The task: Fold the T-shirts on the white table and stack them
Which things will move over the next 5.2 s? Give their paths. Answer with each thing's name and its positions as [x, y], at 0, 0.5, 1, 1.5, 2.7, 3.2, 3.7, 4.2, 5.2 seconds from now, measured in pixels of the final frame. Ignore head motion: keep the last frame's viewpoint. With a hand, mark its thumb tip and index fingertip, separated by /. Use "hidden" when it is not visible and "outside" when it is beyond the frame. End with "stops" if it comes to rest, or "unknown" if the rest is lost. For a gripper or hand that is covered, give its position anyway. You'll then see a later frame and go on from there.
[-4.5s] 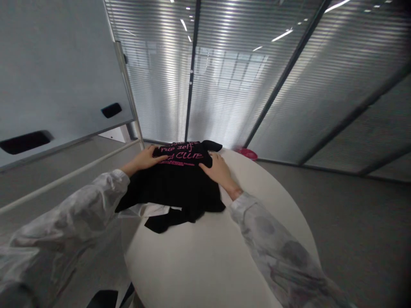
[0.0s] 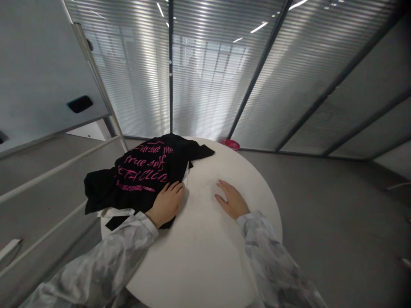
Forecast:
left hand: [178, 201]/[188, 191] [198, 203]/[198, 188] [203, 201]/[198, 186] [205, 214]/[212, 200] [187, 200]/[188, 188] [169, 192]/[172, 176] [162, 183]/[169, 174] [177, 189]/[176, 175] [195, 207]/[190, 185]
right hand: [217, 196]/[215, 185] [217, 196]/[216, 185] [216, 197]/[215, 184] [221, 204]/[226, 185] [217, 209]/[218, 190] [217, 209]/[217, 190] [212, 197]/[211, 183] [213, 195]/[212, 183] [212, 206]/[217, 187]

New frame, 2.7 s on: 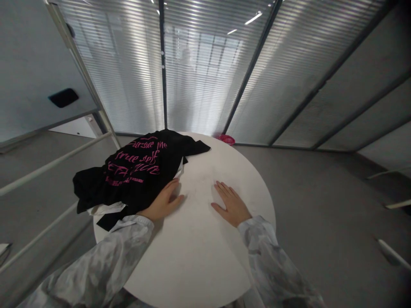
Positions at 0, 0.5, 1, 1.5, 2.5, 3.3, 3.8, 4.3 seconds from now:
left hand: [182, 196]/[183, 184] [164, 189]/[167, 173] [157, 180]/[164, 170] [172, 185]/[171, 171] [191, 202]/[186, 180] stops
right hand: [213, 203]/[213, 185] [213, 203]/[213, 185] [208, 192]/[207, 178] [209, 189]/[208, 178] [208, 201]/[212, 182] stops

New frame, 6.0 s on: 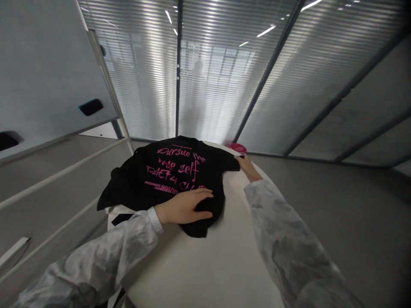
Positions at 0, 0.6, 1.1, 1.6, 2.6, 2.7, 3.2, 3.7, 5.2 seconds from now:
black T-shirt with pink lettering: [176, 180] [179, 183] [202, 187] [211, 196] [204, 206] [204, 207] [206, 205] [206, 206] [206, 203]
left hand: [212, 216]/[217, 197] [180, 203]/[178, 202] [225, 221]/[224, 220] [188, 230]/[191, 215] [171, 153]/[168, 148] [169, 154]/[166, 153] [168, 154]/[165, 151] [168, 145]/[165, 145] [199, 211]/[200, 200]

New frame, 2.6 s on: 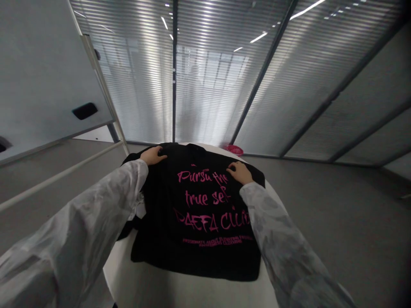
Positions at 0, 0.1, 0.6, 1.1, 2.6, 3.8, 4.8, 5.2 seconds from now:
black T-shirt with pink lettering: [200, 210] [200, 210] [203, 208] [202, 209] [202, 205] [206, 254] [205, 239] [205, 238]
left hand: [167, 156]/[163, 152] [164, 157]/[161, 156] [163, 157]/[161, 154] [163, 148]/[160, 149] [194, 215]/[195, 203] [185, 162]/[185, 160] [183, 149]/[182, 152] [184, 152]/[181, 154]
right hand: [228, 169]/[229, 168] [229, 169]/[229, 169] [238, 161]/[238, 165] [226, 164]/[226, 162] [213, 206]/[212, 197] [222, 174]/[221, 172] unknown

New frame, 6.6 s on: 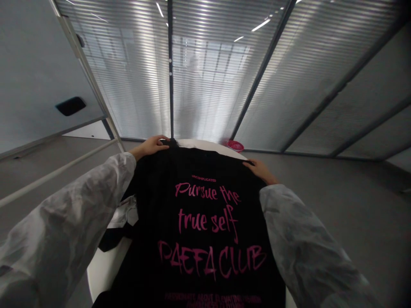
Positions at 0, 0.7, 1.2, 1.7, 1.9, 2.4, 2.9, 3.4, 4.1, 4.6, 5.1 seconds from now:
black T-shirt with pink lettering: [203, 232] [205, 222] [205, 222] [204, 222] [205, 223] [204, 222] [204, 222] [202, 219] stops
left hand: [169, 149]/[168, 145] [162, 147]/[156, 150] [147, 150]/[142, 153] [139, 156]/[131, 158] [147, 152]/[141, 150] [181, 150]/[179, 147] [179, 146]/[179, 146] [193, 161]/[191, 151] [182, 157]/[178, 148] [183, 172]/[180, 157] [183, 170]/[180, 156]
right hand: [243, 163]/[242, 164] [253, 164]/[252, 167] [258, 166]/[259, 169] [237, 165]/[236, 161] [226, 162]/[226, 159] [228, 154]/[225, 155] [223, 157]/[221, 157] [216, 170]/[219, 161] [219, 166]/[225, 159] unknown

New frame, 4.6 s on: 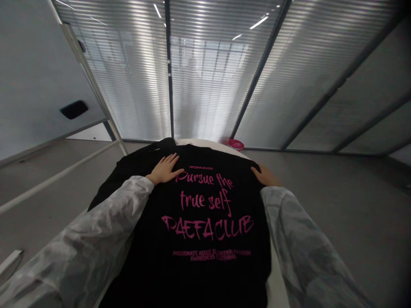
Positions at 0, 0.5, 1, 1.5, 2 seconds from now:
left hand: [183, 171]/[180, 157] [183, 169]/[180, 156] [199, 197]/[201, 177] [199, 186]/[199, 173] [198, 188]/[200, 174]

